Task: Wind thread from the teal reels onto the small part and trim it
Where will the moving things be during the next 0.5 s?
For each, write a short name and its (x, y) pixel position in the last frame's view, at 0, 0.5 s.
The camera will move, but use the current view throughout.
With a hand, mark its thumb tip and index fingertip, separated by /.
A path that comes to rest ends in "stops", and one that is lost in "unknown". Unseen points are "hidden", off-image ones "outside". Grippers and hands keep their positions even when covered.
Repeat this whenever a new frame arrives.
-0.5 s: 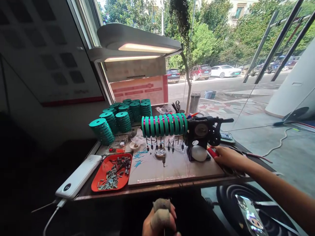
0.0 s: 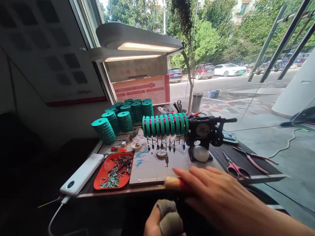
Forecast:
red and yellow handled tool: (178, 184) (158, 167)
right hand: (194, 195)/(178, 177) (169, 178)/(159, 172)

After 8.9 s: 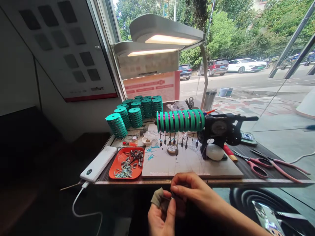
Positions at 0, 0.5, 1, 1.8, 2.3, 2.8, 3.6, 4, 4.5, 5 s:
small dark pin-shaped part: (173, 195) (169, 188) (184, 172) (184, 163) stops
thin light-blue tube: hidden hidden hidden hidden hidden hidden (170, 197) (173, 191) (176, 195) (177, 202)
left hand: (177, 197)/(171, 195) (176, 196)/(177, 196) (182, 199)/(180, 203) (178, 205)/(176, 209) (144, 176)/(145, 178) (147, 148)/(147, 152) (168, 199)/(165, 196) (173, 197)/(168, 192) (176, 201)/(168, 193) (177, 205)/(176, 196)
right hand: (170, 188)/(173, 192) (168, 184)/(171, 191) (182, 167)/(185, 176) (179, 195)/(170, 196) unknown

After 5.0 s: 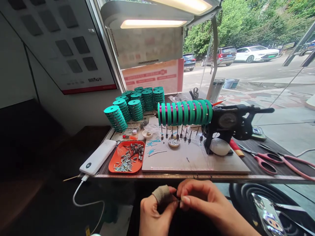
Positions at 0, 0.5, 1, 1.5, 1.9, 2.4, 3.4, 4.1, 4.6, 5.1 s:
small dark pin-shaped part: (188, 159) (188, 159) (188, 159) (188, 159) (188, 159) (188, 159) (188, 159) (188, 159) (188, 159) (182, 172)
thin light-blue tube: (178, 199) (176, 203) (176, 204) (176, 204) (175, 205) (175, 203) (176, 204) (175, 205) (175, 206) hidden
left hand: (178, 202)/(177, 191) (174, 206)/(171, 203) (178, 209)/(174, 207) (178, 207)/(174, 206) (176, 207)/(175, 209) (170, 200)/(174, 204) (174, 207)/(173, 206) (172, 207)/(174, 209) (175, 207)/(176, 210) (162, 195)/(161, 198)
right hand: (183, 201)/(184, 203) (178, 202)/(178, 209) (177, 202)/(178, 211) (176, 203)/(177, 210) (176, 204)/(176, 212) (185, 221)/(172, 215) (176, 203)/(177, 210) (176, 206)/(177, 212) (176, 204)/(177, 212) (177, 156)/(176, 162)

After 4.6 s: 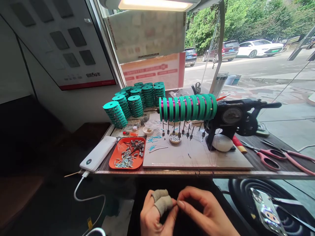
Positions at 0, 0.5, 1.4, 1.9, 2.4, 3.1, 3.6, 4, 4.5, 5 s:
small dark pin-shaped part: (190, 155) (184, 168) (172, 199) (172, 202) stops
left hand: (176, 204)/(177, 206) (162, 191)/(162, 194) (169, 201)/(169, 200) (170, 204)/(169, 203) (172, 205)/(171, 203) stops
right hand: (178, 201)/(178, 208) (178, 153)/(177, 159) (175, 196)/(176, 205) (173, 203)/(175, 210) (174, 202)/(177, 210) (175, 204)/(178, 212) (175, 204)/(178, 212) (174, 205)/(178, 213) stops

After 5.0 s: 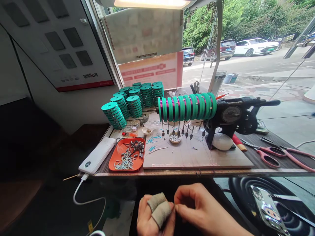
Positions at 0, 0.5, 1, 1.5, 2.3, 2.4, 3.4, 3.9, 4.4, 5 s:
pink-handled scissors: (265, 153) (265, 153) (265, 153) (265, 153) (265, 153) (265, 153) (265, 153) (269, 152) (287, 177) (209, 210)
small dark pin-shaped part: (174, 205) (175, 206) (176, 207) (178, 209) (176, 192) (174, 186) hidden hidden (174, 188) (181, 197)
left hand: (172, 208)/(173, 209) (172, 207)/(174, 209) (173, 207)/(176, 210) (172, 206)/(176, 211) (174, 198)/(173, 197) (174, 194)/(173, 192) unknown
right hand: (177, 208)/(180, 214) (180, 210)/(179, 218) (182, 211)/(182, 219) (183, 211)/(180, 218) (178, 190)/(176, 195) (179, 191)/(173, 190) (290, 150)/(293, 151) (283, 147)/(277, 145) (275, 178)/(271, 178) (219, 222)/(219, 218)

